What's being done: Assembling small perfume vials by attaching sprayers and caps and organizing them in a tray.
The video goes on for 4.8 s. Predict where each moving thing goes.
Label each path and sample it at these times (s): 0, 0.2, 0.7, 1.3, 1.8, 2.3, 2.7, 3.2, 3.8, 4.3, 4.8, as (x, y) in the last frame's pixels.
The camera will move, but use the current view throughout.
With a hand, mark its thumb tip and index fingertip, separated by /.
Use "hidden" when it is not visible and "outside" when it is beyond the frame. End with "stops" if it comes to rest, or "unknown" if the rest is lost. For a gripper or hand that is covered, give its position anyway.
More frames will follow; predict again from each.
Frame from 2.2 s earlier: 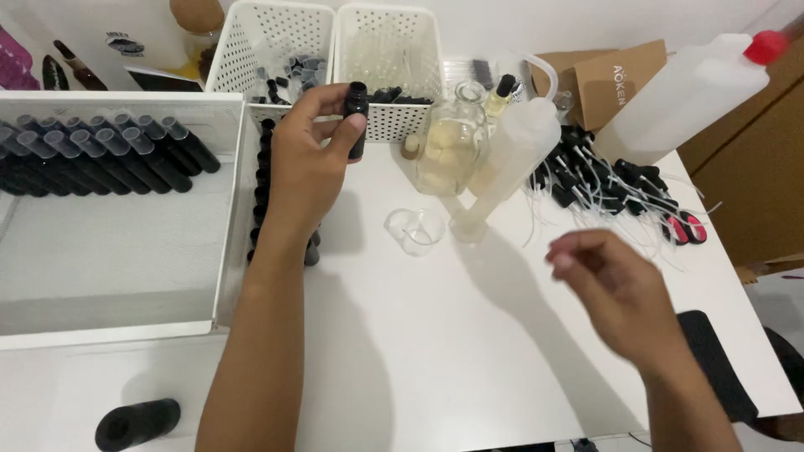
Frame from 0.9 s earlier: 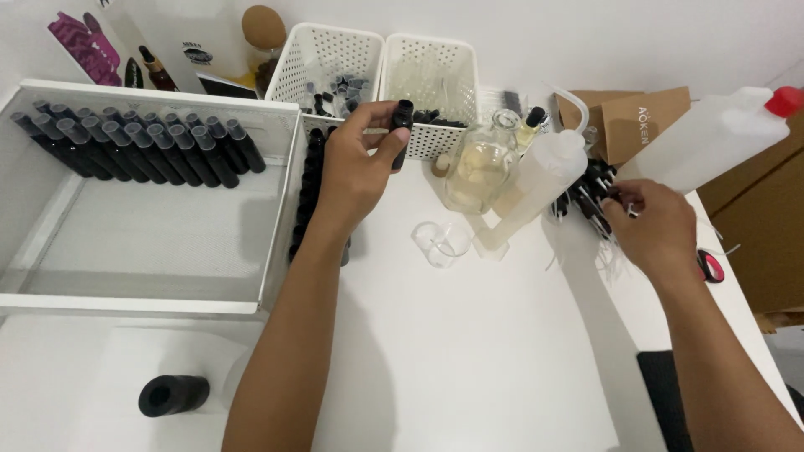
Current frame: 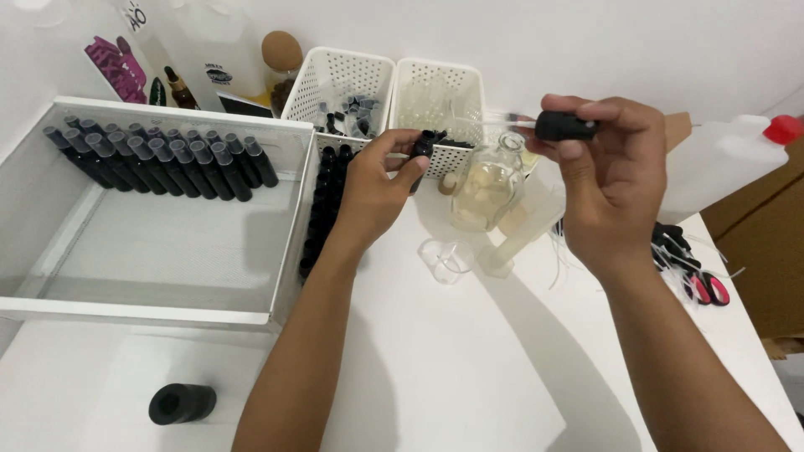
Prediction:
black perfume vial: (420, 161) (418, 161) (419, 159) (423, 154) (421, 151) (413, 160) (404, 157) (408, 161) (406, 156) stops
black sprayer with dip tube: (562, 126) (540, 130) (543, 126) (458, 120) (448, 122) (441, 123) (428, 118) (432, 131) (430, 122) (419, 124) (422, 122)
left hand: (423, 161)/(422, 136) (424, 159)/(423, 136) (424, 157)/(423, 134) (426, 159)/(430, 135) (431, 154)/(429, 132) (428, 152)/(428, 124) (421, 139)/(429, 135) (437, 150)/(419, 129) (437, 150)/(412, 125) (420, 139)/(418, 136) (425, 142)/(413, 130)
right hand: (571, 139)/(592, 117) (547, 142)/(565, 121) (548, 135)/(568, 114) (462, 126)/(455, 113) (441, 120)/(443, 122) (415, 102)/(474, 143) (423, 118)/(422, 109) (421, 117)/(450, 147) (428, 129)/(417, 115) (407, 109)/(416, 116) (410, 113)/(423, 117)

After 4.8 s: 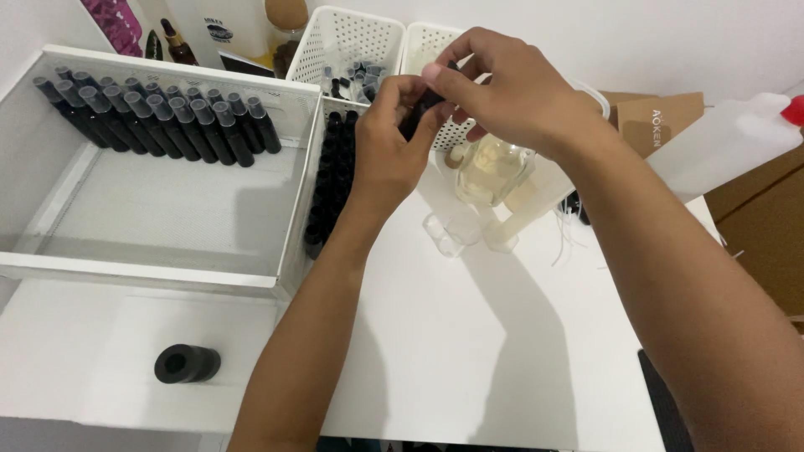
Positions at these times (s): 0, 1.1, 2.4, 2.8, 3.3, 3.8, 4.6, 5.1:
black perfume vial: (416, 117) (419, 118) (426, 125) (433, 102) (441, 103) (461, 108) (459, 115) (459, 115)
black sprayer with dip tube: (441, 83) (445, 80) (441, 61) (445, 55) (457, 58) (462, 50) (462, 61) (463, 60)
left hand: (443, 105)/(430, 92) (440, 105)/(420, 99) (421, 84)/(441, 104) (439, 96)/(450, 108) (452, 113)/(441, 67) (404, 50)/(398, 43) (354, 74)/(357, 53) (362, 82)/(363, 76)
right hand: (429, 72)/(441, 79) (428, 83)/(455, 105) (460, 56)/(418, 50) (442, 59)/(420, 77) (451, 65)/(431, 74) (478, 101)/(457, 92) (474, 107)/(456, 96) (476, 109)/(457, 98)

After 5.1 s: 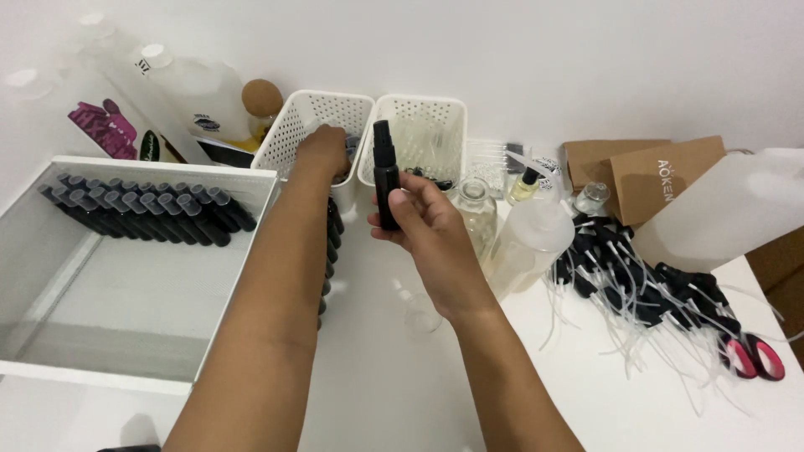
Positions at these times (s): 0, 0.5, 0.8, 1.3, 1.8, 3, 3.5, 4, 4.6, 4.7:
black perfume vial: (387, 198) (386, 199) (386, 198) (384, 201) (368, 220) (267, 201) (219, 232) (213, 236) (204, 239) (203, 243)
black sprayer with dip tube: (383, 144) (381, 147) (381, 145) (374, 149) (348, 174) (238, 160) (207, 211) hidden hidden hidden
small clear cap: hidden hidden hidden (347, 116) (333, 146) (226, 146) (202, 205) hidden hidden hidden
left hand: (335, 153)/(339, 147) (341, 160)/(348, 149) (339, 151)/(344, 150) (343, 122)/(352, 99) (326, 148)/(329, 120) (242, 165)/(235, 132) (207, 212)/(210, 196) (202, 210)/(205, 198) (194, 215)/(189, 198) (197, 214)/(192, 195)
right hand: (398, 194)/(389, 179) (394, 193)/(385, 182) (394, 193)/(383, 180) (389, 195)/(381, 185) (369, 212)/(362, 203) (431, 181)/(375, 180) (425, 173)/(382, 177) (416, 178)/(374, 181) (413, 182)/(368, 183) (414, 192)/(368, 188)

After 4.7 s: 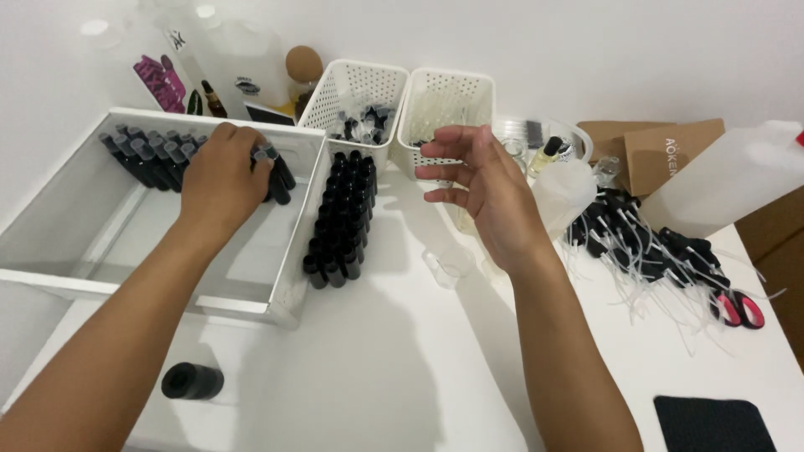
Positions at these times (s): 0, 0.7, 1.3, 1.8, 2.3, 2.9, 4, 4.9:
black perfume vial: (265, 191) (282, 185) stops
plastic graduated cylinder: (540, 223) (540, 223) (520, 228) (461, 217) (455, 187) (451, 184) (459, 177) (456, 176)
clear glass perfume bottle: (464, 217) (464, 217) (464, 217) (464, 217) (476, 196) (464, 206) (432, 206) (436, 220)
small clear beaker: (447, 265) (447, 265) (469, 280) stops
left hand: (265, 162)/(260, 145) (463, 298)/(442, 237) (473, 323)/(467, 265) (452, 253)/(449, 232) (441, 229)/(437, 212) stops
right hand: (493, 132)/(441, 134) (624, 186)/(620, 163) (520, 215)/(536, 195) (459, 203)/(471, 182) (484, 191)/(533, 143) (472, 214)/(529, 177) (502, 180)/(569, 124) (479, 215)/(491, 150)

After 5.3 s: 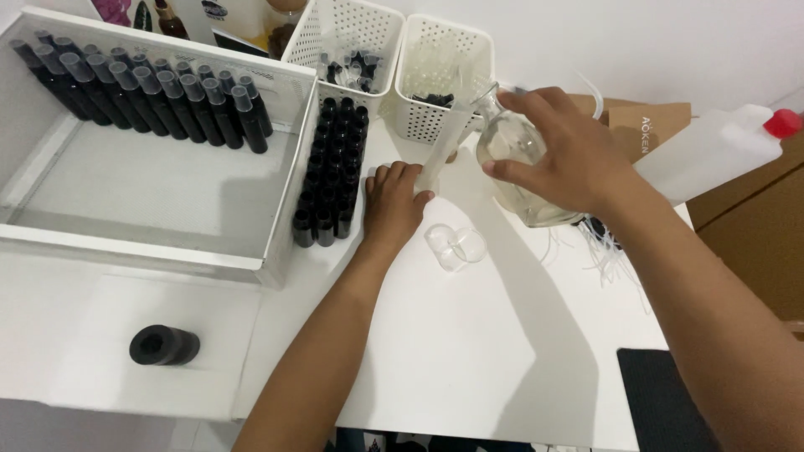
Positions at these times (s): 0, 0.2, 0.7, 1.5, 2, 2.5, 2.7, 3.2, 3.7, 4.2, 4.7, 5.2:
clear glass perfume bottle: (525, 166) (533, 160) (545, 160) (559, 160) (559, 159) (560, 158) (559, 159) (564, 160) stops
right hand: (492, 171)/(504, 99) (498, 161)/(502, 89) (502, 158)/(501, 91) stops

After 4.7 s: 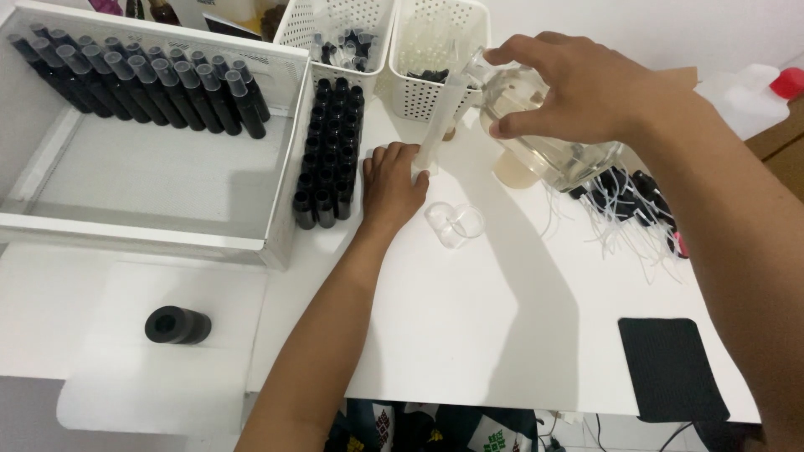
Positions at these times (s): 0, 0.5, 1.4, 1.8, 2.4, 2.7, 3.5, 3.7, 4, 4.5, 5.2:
clear glass perfume bottle: (546, 124) (547, 124) (547, 124) (547, 125) (548, 124) (547, 124) (548, 123) (547, 123) (546, 124) (512, 143) (484, 141)
right hand: (494, 131)/(488, 57) (496, 130)/(488, 58) (494, 129)/(488, 57) (492, 130)/(488, 57) (492, 130)/(488, 57) (492, 129)/(487, 57) (493, 129)/(487, 57) (492, 130)/(487, 58) (493, 129)/(489, 56) (486, 149)/(503, 73) (468, 150)/(513, 92)

